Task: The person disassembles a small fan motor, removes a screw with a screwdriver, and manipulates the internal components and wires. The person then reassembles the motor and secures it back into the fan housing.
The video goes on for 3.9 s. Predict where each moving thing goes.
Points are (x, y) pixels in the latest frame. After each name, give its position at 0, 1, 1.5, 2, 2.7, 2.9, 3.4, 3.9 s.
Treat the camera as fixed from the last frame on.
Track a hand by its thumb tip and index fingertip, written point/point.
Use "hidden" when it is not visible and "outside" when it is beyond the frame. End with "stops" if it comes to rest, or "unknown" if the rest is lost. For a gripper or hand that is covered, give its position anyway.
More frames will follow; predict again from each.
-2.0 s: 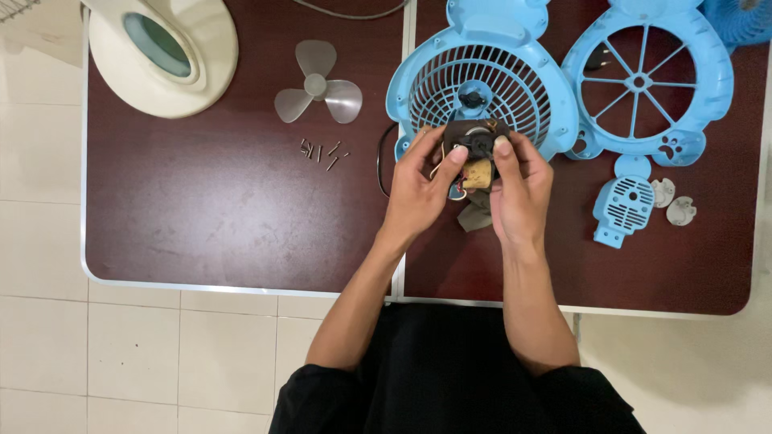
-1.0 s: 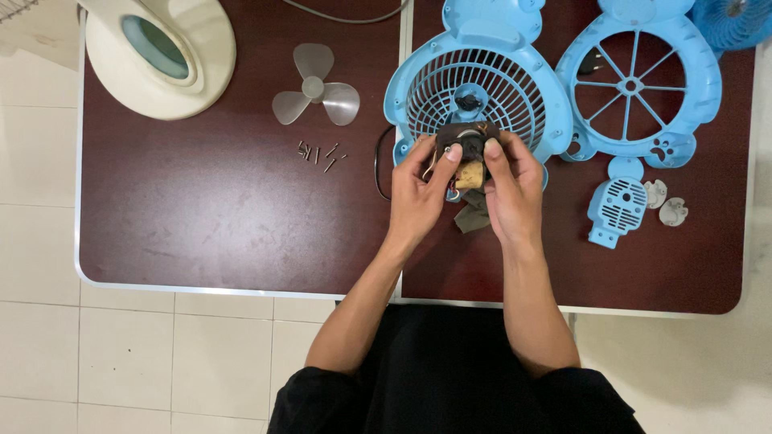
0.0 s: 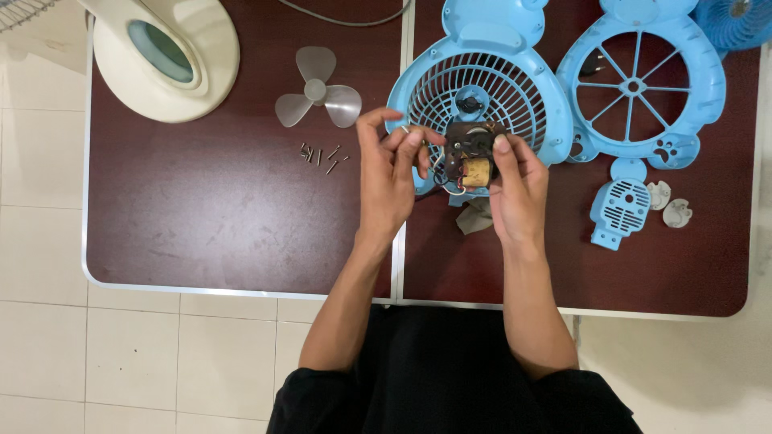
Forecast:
small dark fan motor with yellow coil: (474, 154) (462, 157) (460, 154) (455, 156) (461, 161) stops
long silver screw: hidden hidden hidden hidden hidden (457, 142) (534, 125) hidden
left hand: (413, 134)/(406, 121) (455, 142)/(440, 117) (452, 141)/(453, 110) (446, 141)/(450, 123) (458, 153)/(458, 126) (465, 160)/(461, 120) (458, 156)/(456, 118) (458, 154)/(458, 119)
right hand: (505, 141)/(489, 139) (490, 148)/(475, 143) (485, 149)/(475, 138) (474, 139)/(495, 113) (461, 138)/(459, 135) (465, 127)/(462, 128) (546, 112)/(539, 123) (496, 145)/(482, 133)

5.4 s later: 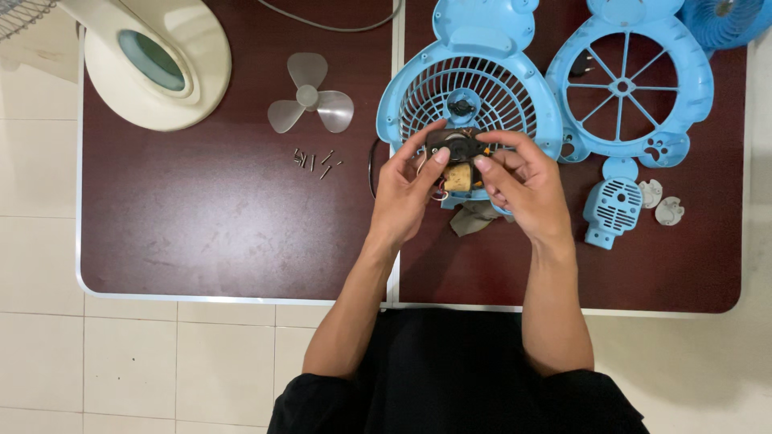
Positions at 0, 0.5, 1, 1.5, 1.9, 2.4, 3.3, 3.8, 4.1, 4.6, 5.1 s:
small dark fan motor with yellow coil: (456, 158) (454, 158) (454, 161) (438, 153) (432, 150) (426, 154) (432, 157) (441, 152) (444, 152) stops
long silver screw: hidden hidden (498, 141) hidden hidden hidden (476, 110) (491, 150) (475, 155) (476, 145) (472, 148)
left hand: (444, 154)/(446, 123) (432, 146)/(446, 128) (433, 152)/(437, 125) (418, 147)/(425, 126) (410, 145)/(424, 127) (421, 151)/(422, 132) (423, 154)/(426, 140) (433, 148)/(434, 132) (435, 150)/(435, 129) (442, 155)/(437, 129) (446, 156)/(439, 130)
right hand: (480, 164)/(478, 140) (515, 145)/(515, 145) (514, 147)/(507, 132) (554, 116)/(551, 115) (504, 131)/(503, 125) (471, 133)/(470, 130) (461, 118)/(466, 115) (501, 155)/(498, 141) (488, 163)/(482, 149) (480, 151)/(481, 138) (476, 152)/(480, 139)

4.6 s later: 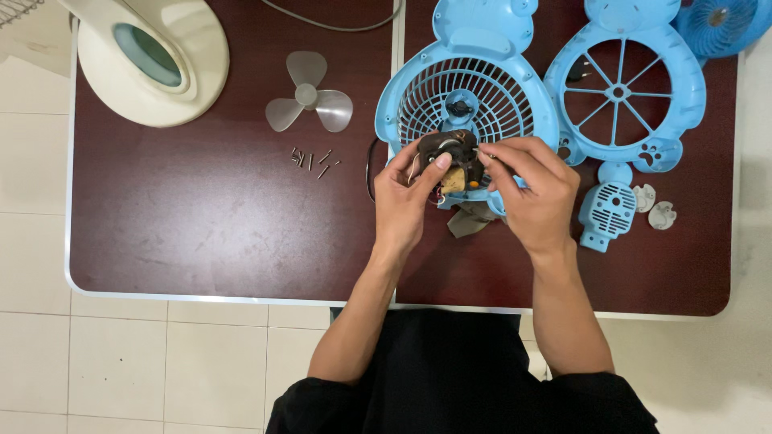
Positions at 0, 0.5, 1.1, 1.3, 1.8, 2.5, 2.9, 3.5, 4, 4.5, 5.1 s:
small dark fan motor with yellow coil: (449, 159) (451, 159) (458, 162) (458, 165) (461, 165) (458, 163) (461, 163) (472, 169) (468, 172) (466, 177) (458, 165)
left hand: (444, 160)/(439, 135) (448, 161)/(441, 135) (452, 167)/(448, 135) (452, 167)/(450, 137) (453, 168)/(451, 136) (449, 164)/(448, 136) (455, 169)/(451, 134) (463, 183)/(459, 140) (465, 186)/(459, 142) (459, 197)/(462, 148) (444, 175)/(452, 135)
right hand: (483, 157)/(484, 144) (479, 158)/(483, 145) (488, 165)/(482, 133) (485, 170)/(482, 138) (496, 162)/(487, 135) (478, 165)/(486, 157) (492, 170)/(499, 147) (488, 178)/(492, 144) (469, 189)/(488, 148) (470, 200)/(497, 158) (480, 188)/(500, 145)

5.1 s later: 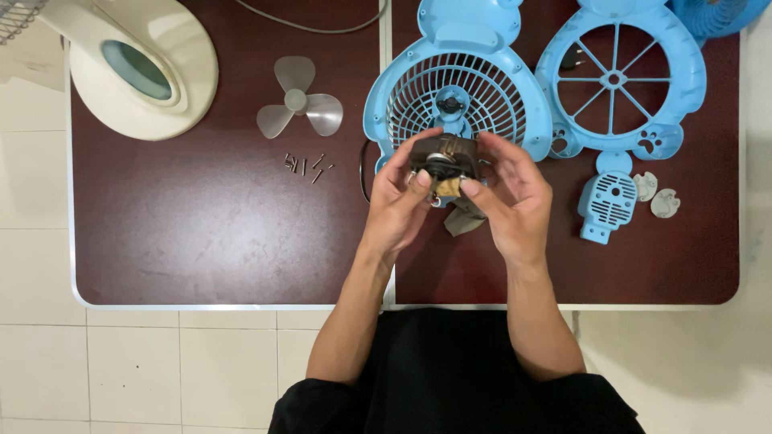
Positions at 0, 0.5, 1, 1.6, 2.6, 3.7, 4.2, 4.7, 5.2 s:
small dark fan motor with yellow coil: (444, 163) (449, 165) (452, 155) (453, 153) (467, 170) (483, 171) (485, 174) (463, 138) (446, 117)
left hand: (429, 174)/(437, 131) (434, 168)/(441, 129) (442, 169)/(438, 128) (449, 165)/(440, 129) (469, 195)/(450, 153) (469, 208)/(457, 158) (467, 212)/(458, 164) (459, 162)/(433, 134) (441, 135)/(421, 123)
right hand: (466, 186)/(486, 140) (484, 151)/(481, 140) (467, 171)/(480, 131) (462, 166)/(476, 130) (478, 190)/(484, 146) (489, 184)/(499, 144) (489, 188)/(497, 151) (488, 147)/(483, 117) (456, 150)/(480, 123)

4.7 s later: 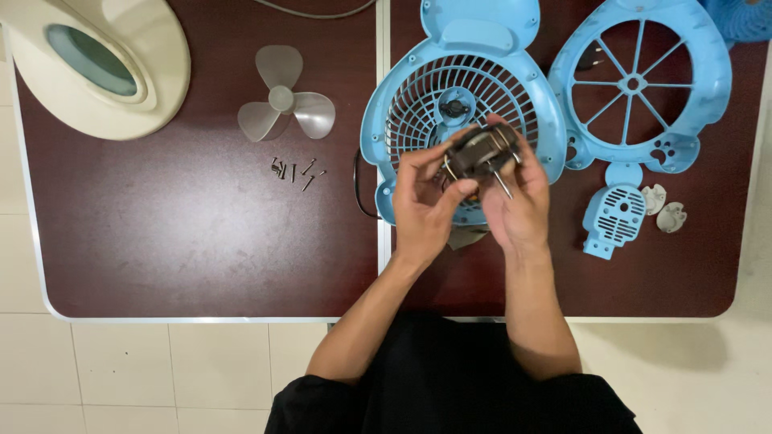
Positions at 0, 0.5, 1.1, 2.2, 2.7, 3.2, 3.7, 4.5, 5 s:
small dark fan motor with yellow coil: (481, 153) (464, 129) (463, 136) (493, 154) (494, 159) (487, 153) (493, 151) (495, 148) (484, 136)
left hand: (476, 183)/(449, 150) (457, 150)/(435, 134) (449, 153)/(434, 141) (484, 161)/(475, 135) (482, 165)/(484, 141) (481, 168)/(471, 138) (489, 175)/(476, 142) (478, 161)/(471, 116) (488, 165)/(465, 114)
right hand: (507, 163)/(502, 127) (473, 166)/(500, 136) (455, 180)/(479, 152) (524, 153)/(511, 117) (524, 152)/(506, 124) (512, 161)/(507, 126) (515, 164)/(521, 134) (517, 166)/(523, 149) (494, 165)/(507, 152)

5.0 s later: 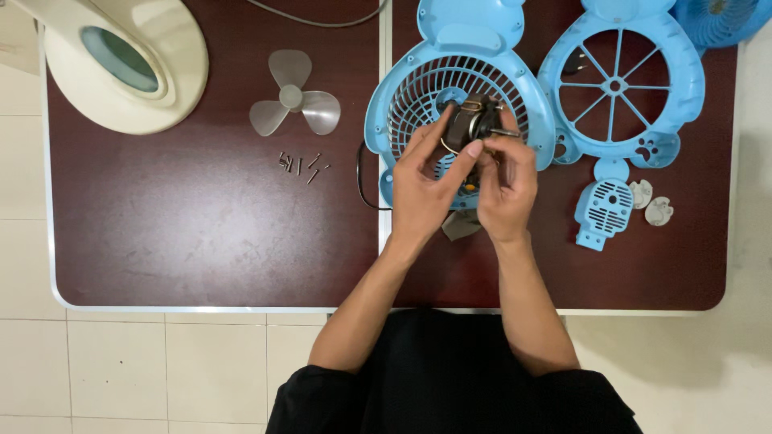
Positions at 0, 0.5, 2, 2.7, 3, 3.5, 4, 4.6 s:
small dark fan motor with yellow coil: (472, 127) (474, 130) (474, 142) (483, 137) (484, 139) (471, 133) (432, 133) (431, 153)
left hand: (476, 149)/(454, 106) (475, 144)/(462, 110) (464, 142)/(458, 122) (477, 150)/(469, 108) (481, 156)/(466, 106) (470, 129)/(472, 114) (426, 123)/(432, 116) (426, 143)/(429, 137)
right hand: (483, 157)/(493, 142) (470, 155)/(505, 156) (487, 149)/(486, 111) (509, 135)/(500, 114) (511, 131)/(497, 115) (494, 127)/(488, 112) (512, 155)/(531, 129) (516, 151)/(524, 136)

